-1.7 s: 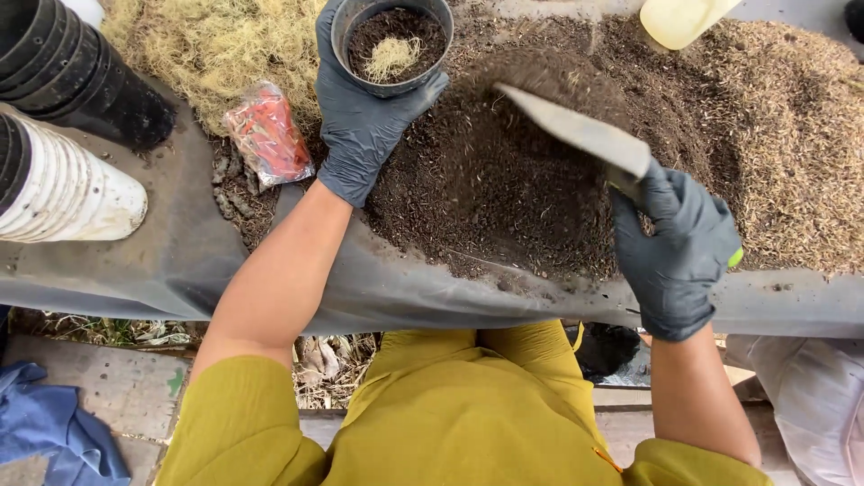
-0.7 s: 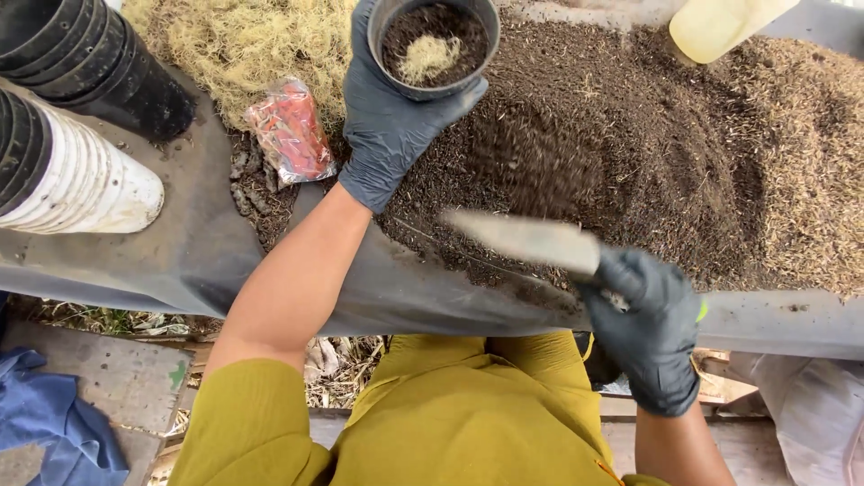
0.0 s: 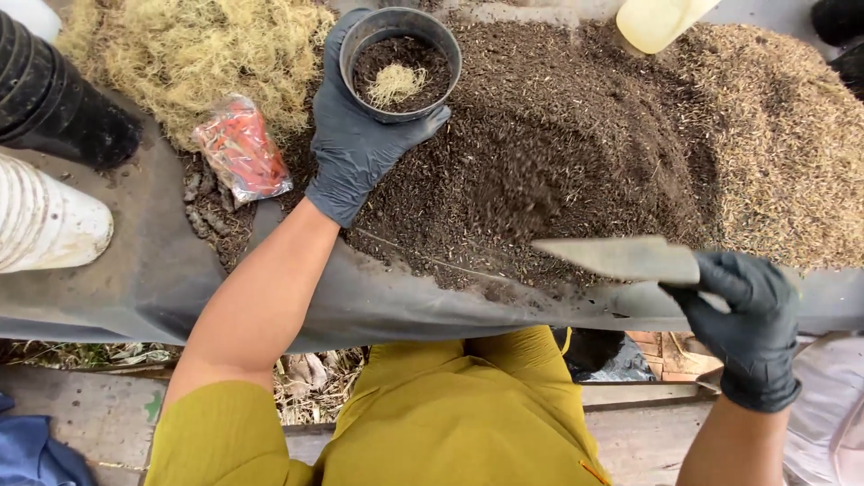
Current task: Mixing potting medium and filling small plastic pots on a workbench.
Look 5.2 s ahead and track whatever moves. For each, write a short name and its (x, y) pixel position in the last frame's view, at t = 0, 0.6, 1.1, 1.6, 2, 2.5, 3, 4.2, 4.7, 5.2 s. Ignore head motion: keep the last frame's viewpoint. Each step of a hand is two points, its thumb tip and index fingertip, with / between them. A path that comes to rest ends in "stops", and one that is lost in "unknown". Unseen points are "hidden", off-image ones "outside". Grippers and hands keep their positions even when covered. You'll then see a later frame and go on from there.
gray trowel with green-tipped handle: (664, 263) (659, 165) (719, 282) (696, 174) (780, 260) (718, 187) (780, 164) (693, 185) (601, 187) (623, 141)
left hand: (444, 106)/(368, 20) (442, 103)/(367, 23) (437, 104)/(366, 20) (440, 103)/(367, 17) (431, 105)/(356, 24) (433, 108)/(358, 30) (433, 107)/(357, 29) (415, 98)/(360, 34) (437, 102)/(364, 25) (440, 101)/(367, 18)
right hand: (665, 277)/(681, 257) (669, 174)/(686, 156) (722, 296)/(733, 276) (720, 187)/(721, 160) (766, 266)/(803, 274) (698, 207)/(721, 211) (763, 192)/(801, 169) (684, 195)/(714, 168) (623, 182)/(621, 160) (639, 173)/(641, 124)

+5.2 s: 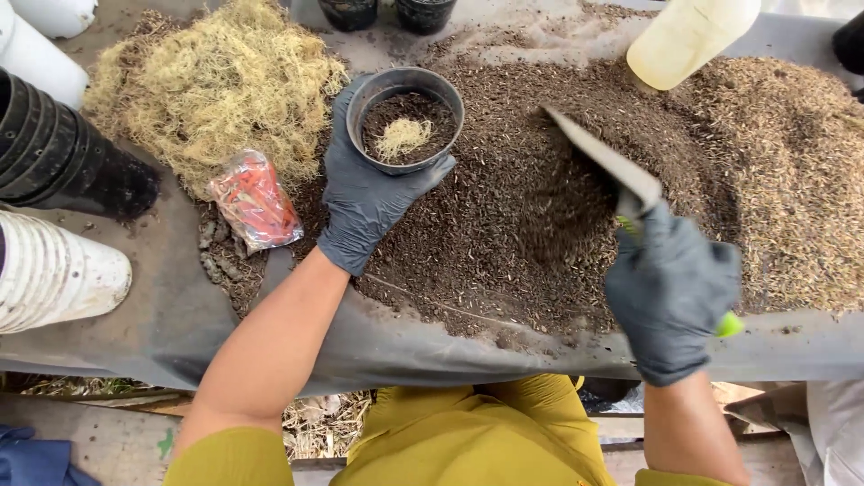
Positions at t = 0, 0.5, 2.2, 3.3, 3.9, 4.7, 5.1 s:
small black plastic pot: (405, 120) (401, 118) (376, 104) (400, 113) (384, 108) (382, 108) (388, 111)
gray trowel with green-tipped handle: (637, 192) (664, 123) (724, 90) (678, 104) (679, 104) (655, 119) (656, 123)
left hand: (448, 156)/(374, 81) (445, 153)/(364, 75) (426, 138)/(332, 75) (361, 106)/(396, 93) (437, 149)/(339, 73) (332, 103)/(376, 85) (414, 126)/(368, 76)
right hand: (654, 223)/(655, 177) (662, 138)/(672, 112) (722, 108)/(729, 130) (681, 117)/(695, 105) (681, 113)/(694, 104) (682, 132)/(664, 110) (683, 145)/(664, 111)

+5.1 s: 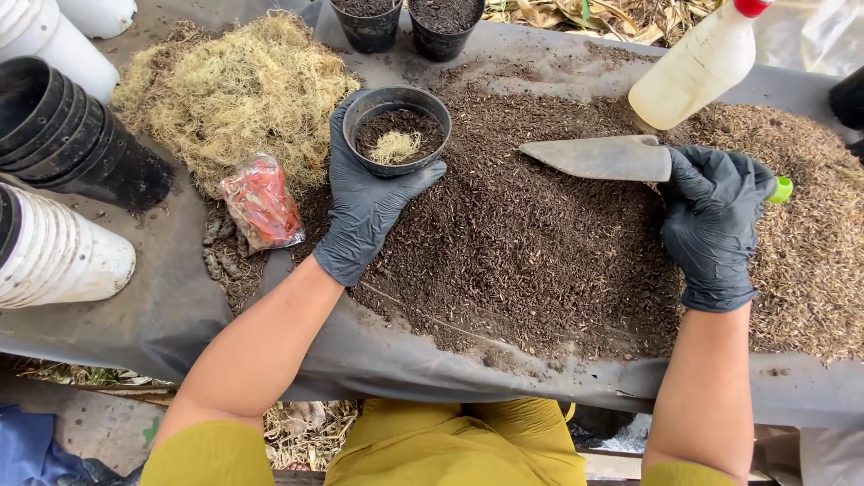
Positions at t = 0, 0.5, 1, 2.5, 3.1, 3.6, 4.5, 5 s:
gray trowel with green-tipped handle: (651, 161) (671, 168) (724, 152) (613, 192) (668, 160) (665, 163) (640, 172) (623, 182)
left hand: (419, 146)/(381, 98) (429, 157)/(375, 100) (381, 126)/(381, 96) (436, 167)/(350, 101) (434, 162)/(350, 100) (435, 164)/(355, 102) (437, 166)/(360, 101) (443, 169)/(366, 104)
right hand: (676, 183)/(658, 150) (680, 186)/(676, 161) (733, 175)/(742, 153) (649, 217)/(619, 175) (690, 184)/(677, 169) (683, 183)/(676, 160) (663, 192)/(647, 161) (654, 204)/(622, 169)

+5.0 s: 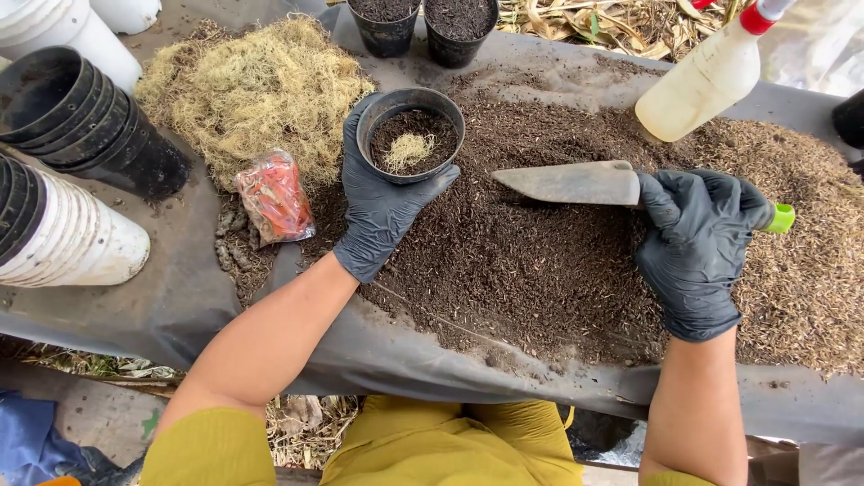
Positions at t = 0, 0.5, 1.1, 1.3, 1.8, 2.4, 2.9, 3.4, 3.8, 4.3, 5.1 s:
small black plastic pot: (410, 135) (408, 132) (407, 135) (409, 134) (409, 135) (387, 123) (383, 123) (393, 126) stops
gray trowel with green-tipped handle: (629, 186) (679, 155) (718, 187) (720, 138) (605, 117) (638, 112) (539, 119) (650, 120) (695, 155) (661, 130) (623, 142)
left hand: (455, 167)/(383, 100) (451, 166)/(381, 99) (449, 165)/(379, 101) (452, 166)/(384, 101) (445, 169)/(381, 100) (425, 160)/(350, 93) (433, 152)/(349, 90) (441, 159)/(359, 95) (429, 154)/(368, 94) (438, 159)/(362, 97) (437, 164)/(365, 98)
right hand: (658, 209)/(629, 174) (686, 172)/(684, 150) (737, 203)/(729, 189) (733, 160)/(729, 137) (613, 133)/(611, 120) (645, 122)/(648, 126) (563, 137)/(547, 123) (659, 133)/(653, 126) (707, 167)/(698, 150) (668, 144)/(673, 149) (642, 156)/(624, 133)

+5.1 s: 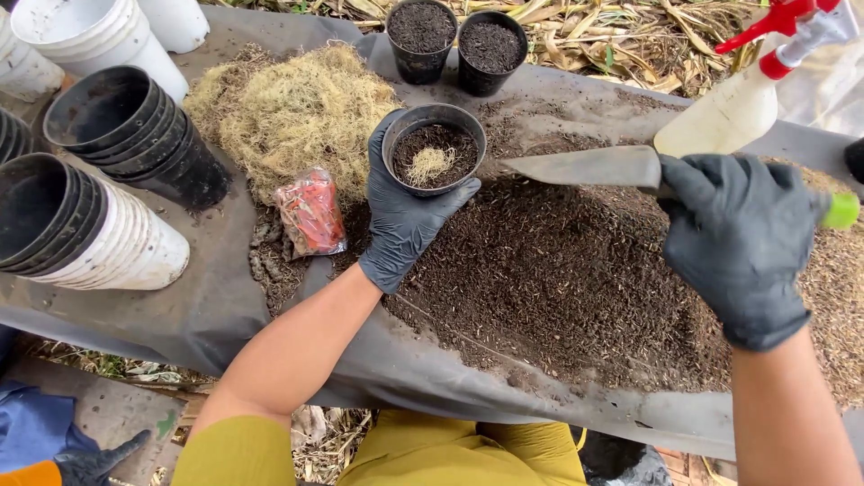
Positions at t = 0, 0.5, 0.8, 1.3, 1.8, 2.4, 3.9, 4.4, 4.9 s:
small black plastic pot: (433, 149) (460, 163) (456, 165) (480, 182) (481, 181) (480, 180) (489, 180) (489, 181) (489, 189)
gray trowel with green-tipped handle: (655, 171) (675, 251) (710, 267) (662, 253) (789, 269) (685, 241) (632, 152) (652, 151) (676, 149)
left hand: (474, 184)/(410, 120) (494, 211)/(434, 124) (489, 205)/(434, 129) (509, 223)/(459, 141) (508, 222)/(460, 143) (506, 223)/(460, 142) (510, 220)/(462, 142) (513, 226)/(472, 141) (508, 228)/(470, 147)
right hand: (673, 186)/(656, 163) (715, 287)/(679, 227) (712, 283)/(710, 251) (686, 281)/(668, 240) (820, 277)/(816, 269) (701, 246)/(710, 228) (704, 156)/(685, 103) unknown

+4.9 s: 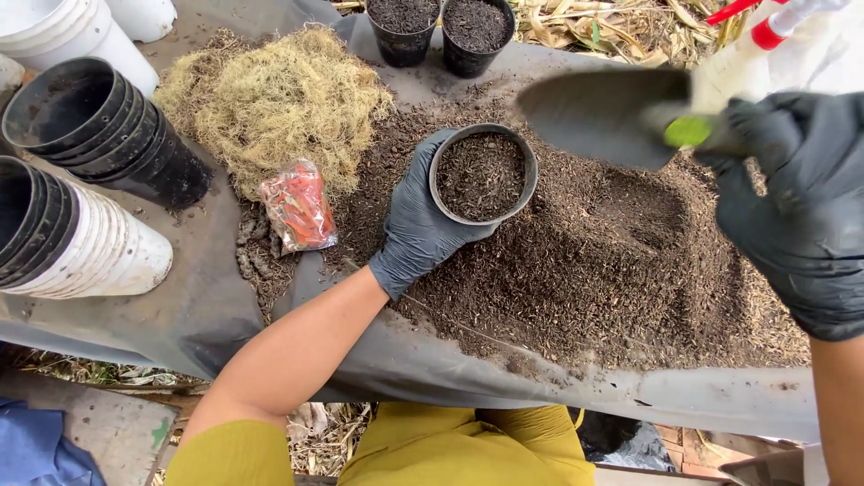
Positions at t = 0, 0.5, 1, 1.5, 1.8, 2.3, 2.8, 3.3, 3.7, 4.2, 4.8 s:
small black plastic pot: (482, 175) (487, 179) (489, 174) (492, 174) (488, 176) (490, 173) (498, 173) (498, 164) (503, 181) (498, 172) (494, 169)
gray trowel with green-tipped handle: (671, 127) (650, 163) (666, 201) (722, 181) (645, 160) (662, 163) (613, 197) stops
white spray bottle with red trigger: (732, 74) (732, 74) (732, 74) (732, 74) (732, 74) (732, 74) (732, 74) (732, 74) (732, 74) (732, 74) (724, 90)
left hand: (502, 215)/(460, 133) (504, 224)/(462, 133) (508, 220)/(461, 134) (508, 222)/(462, 133) (509, 221)/(467, 132) (518, 221)/(453, 133) (523, 225)/(467, 118) (500, 219)/(479, 125) (517, 221)/(491, 136) (512, 216)/(481, 135) (502, 214)/(466, 129)
right hand: (722, 139)/(733, 103) (697, 171)/(702, 148) (710, 216)/(694, 207) (750, 201)/(777, 175) (693, 170)/(717, 133) (677, 159)/(718, 164) (620, 216)/(637, 199) (619, 213)/(640, 204) (619, 211)/(637, 202) (623, 214)/(637, 204) (752, 50)/(772, 36)

